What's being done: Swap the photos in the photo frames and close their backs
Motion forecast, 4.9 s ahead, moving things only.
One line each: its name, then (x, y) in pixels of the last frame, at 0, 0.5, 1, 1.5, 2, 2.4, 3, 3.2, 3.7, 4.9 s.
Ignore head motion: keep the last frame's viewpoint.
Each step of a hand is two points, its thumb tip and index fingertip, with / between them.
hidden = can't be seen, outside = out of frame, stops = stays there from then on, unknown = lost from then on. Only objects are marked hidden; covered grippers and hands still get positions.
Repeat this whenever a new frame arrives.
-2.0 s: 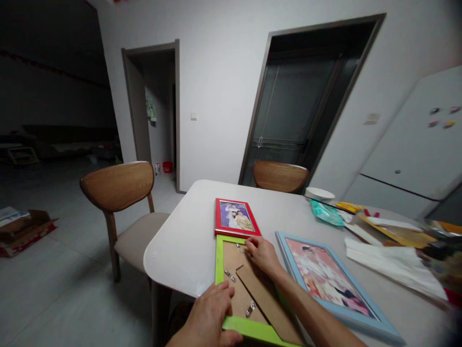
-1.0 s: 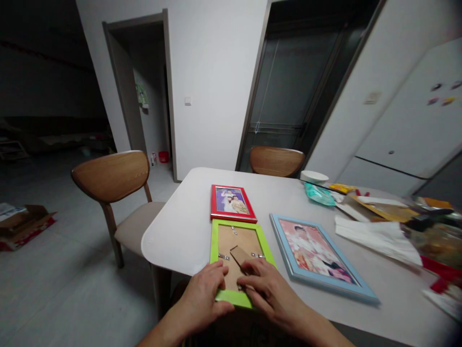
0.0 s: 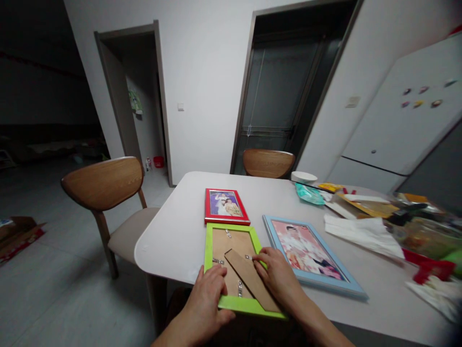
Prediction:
green photo frame: (238, 265) (238, 265) (238, 268) (253, 260) (293, 245) (309, 245) stops
red photo frame: (225, 204) (225, 204) (225, 204) (225, 204) (225, 204) (225, 204) (232, 201) (232, 206) (249, 210) (240, 266)
left hand: (230, 320)/(228, 298) (229, 320)/(228, 298) (227, 319)/(228, 298) (243, 308)/(232, 297) (291, 270)/(265, 230) (295, 272)/(286, 246) (230, 220)/(225, 210) (232, 226)/(227, 220) (246, 219)/(239, 206) (214, 275)/(212, 247)
right hand: (255, 260)/(251, 260) (253, 255)/(250, 259) (264, 259)/(259, 256) (267, 266)/(252, 263) (316, 243)/(314, 231) (330, 239)/(322, 230) (255, 222)/(256, 215) (249, 218)/(252, 216) (253, 235)/(259, 205) (260, 259)/(254, 257)

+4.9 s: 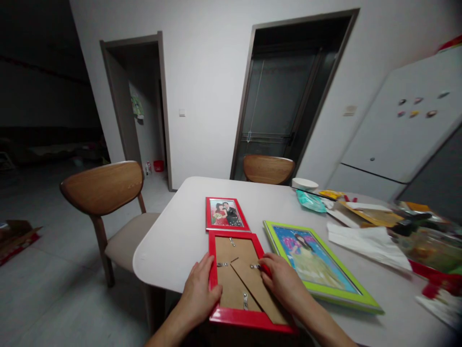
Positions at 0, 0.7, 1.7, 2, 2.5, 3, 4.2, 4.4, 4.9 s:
red photo frame: (244, 278) (242, 277) (242, 275) (241, 275) (243, 276) (256, 276) (248, 273) (249, 274) (243, 279)
brown backing board with stand: (243, 277) (242, 275) (243, 273) (240, 273) (245, 275) (233, 266) (177, 269) stops
purple wedding photo with paper insert: hidden hidden hidden hidden hidden (253, 249) (243, 266) (231, 253) (213, 271)
left hand: (217, 286)/(214, 256) (215, 284)/(213, 257) (216, 285)/(214, 258) (215, 285)/(214, 257) (215, 285)/(213, 257) (210, 258)/(212, 251) (270, 309)/(265, 267) (236, 284)/(241, 257) (188, 291)/(187, 262)
right hand: (264, 269)/(258, 267) (241, 247)/(237, 247) (226, 259)/(224, 262) (254, 302)/(241, 295) (245, 281)/(239, 267) (237, 268)/(231, 252) (263, 249)/(265, 230) (262, 252)/(263, 232) (267, 268)/(260, 257)

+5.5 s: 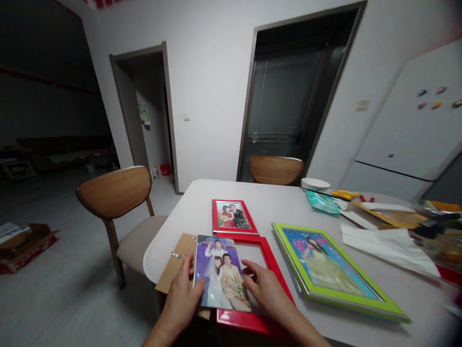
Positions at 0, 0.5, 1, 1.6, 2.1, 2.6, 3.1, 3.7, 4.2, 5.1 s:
red photo frame: (251, 280) (251, 280) (251, 280) (251, 280) (251, 280) (251, 280) (251, 280) (247, 276) (248, 277) (244, 270)
brown backing board with stand: (183, 267) (183, 267) (183, 267) (183, 267) (183, 267) (189, 266) (229, 272) (246, 276) (248, 278) (243, 271)
purple wedding photo with paper insert: (221, 273) (232, 265) (249, 274) (253, 276) (252, 277) (252, 276) (252, 276) hidden hidden hidden
left hand: (203, 277)/(195, 254) (217, 271)/(214, 255) (249, 295)/(252, 286) (238, 325)/(240, 288) (225, 339)/(227, 285) (179, 295)/(183, 269) (237, 314)/(233, 276) (252, 336)/(243, 291) (250, 339)/(240, 303) (243, 330)/(236, 303)
right hand: (245, 273)/(239, 260) (252, 254)/(245, 243) unknown

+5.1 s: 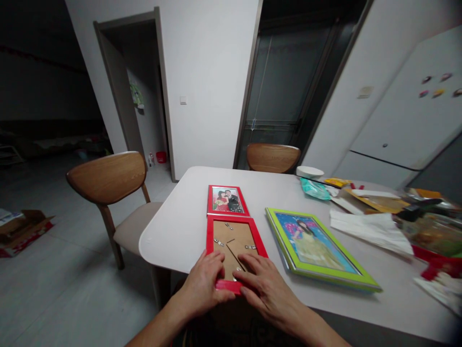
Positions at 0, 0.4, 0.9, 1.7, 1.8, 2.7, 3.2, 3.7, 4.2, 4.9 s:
red photo frame: (236, 250) (236, 251) (237, 255) (239, 259) (239, 259) (272, 228) (321, 241) stops
brown backing board with stand: (235, 249) (235, 250) (235, 254) (237, 258) (237, 258) (270, 226) hidden hidden hidden hidden
red photo frame: (227, 200) (227, 200) (227, 200) (227, 200) (227, 200) (227, 200) (227, 200) (228, 201) (226, 239) (231, 242)
photo of couple in red dress and dark suit with paper insert: (227, 200) (227, 200) (227, 200) (227, 200) (227, 200) (227, 200) (227, 200) (228, 200) (226, 237) hidden
left hand: (233, 302)/(228, 279) (233, 305)/(226, 282) (231, 305)/(224, 284) (231, 306)/(225, 281) (230, 306)/(225, 278) (279, 274)/(266, 263) (301, 270)/(293, 240) (242, 226)/(233, 208) (243, 292)/(239, 258) (210, 248)/(206, 228)
right hand: (244, 288)/(232, 276) (244, 291)/(232, 284) (220, 244)/(217, 246) (230, 223)/(232, 227) (231, 222)/(232, 225) unknown

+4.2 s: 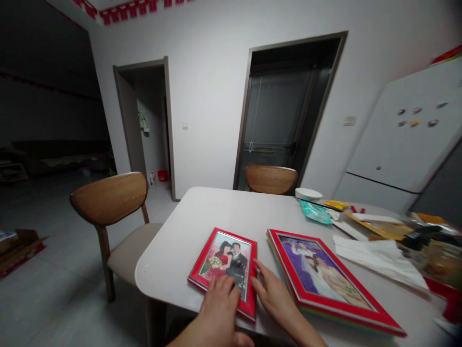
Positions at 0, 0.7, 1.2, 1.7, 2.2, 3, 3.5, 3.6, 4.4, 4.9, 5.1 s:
red photo frame: (227, 268) (232, 271) (231, 274) (231, 274) (233, 273) (235, 276) (234, 278) (234, 277) (238, 277) stops
brown backing board with stand: hidden (231, 267) (229, 272) (230, 272) (231, 272) (233, 275) (233, 276) (233, 275) (215, 261) (182, 267) (187, 271)
photo of couple in red dress and dark suit with paper insert: (227, 265) hidden hidden hidden hidden hidden hidden hidden (241, 251) (236, 273) (237, 273)
left hand: (246, 334)/(241, 291) (210, 279)/(206, 256) (219, 317)/(219, 281) (219, 322)/(219, 303) (218, 324)/(219, 306) (219, 322)/(218, 303) (218, 322)/(218, 304) (218, 322)/(218, 305) (204, 266)/(204, 253) (169, 267)/(166, 251) (173, 271)/(171, 250)
right hand: (253, 276)/(250, 259) (236, 272)/(232, 257) (236, 296)/(224, 281) (228, 285)/(224, 286) (214, 258)/(213, 259) (238, 254)/(232, 246) (251, 264)/(246, 266) (248, 263)/(244, 262) (229, 270)/(225, 257) (259, 276)/(256, 260) (261, 272)/(260, 251)

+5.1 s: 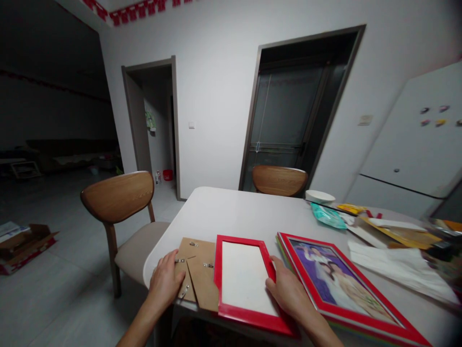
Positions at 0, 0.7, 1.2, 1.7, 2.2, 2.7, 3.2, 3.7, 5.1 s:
red photo frame: (249, 280) (250, 277) (250, 287) (248, 283) (248, 283) (248, 283) (248, 283) (248, 283) (241, 277)
photo of couple in red dress and dark suit with paper insert: (247, 277) (229, 246) (234, 286) (237, 287) (235, 282) (231, 278) (233, 257) (246, 268) (239, 273)
left hand: (181, 271)/(179, 250) (225, 275)/(227, 246) (212, 296)/(208, 271) (217, 305)/(221, 281) (227, 310)/(228, 280) (237, 322)/(233, 281) (214, 273)/(225, 262) (219, 264)/(221, 257) (242, 333)/(246, 295)
right hand: (273, 277)/(271, 255) (270, 269)/(269, 247) (276, 283)/(273, 265) (266, 283)/(263, 270) (257, 282)/(252, 269) (254, 274)/(253, 259) (264, 269)/(264, 257) (264, 254)/(257, 248) (255, 292)/(251, 286)

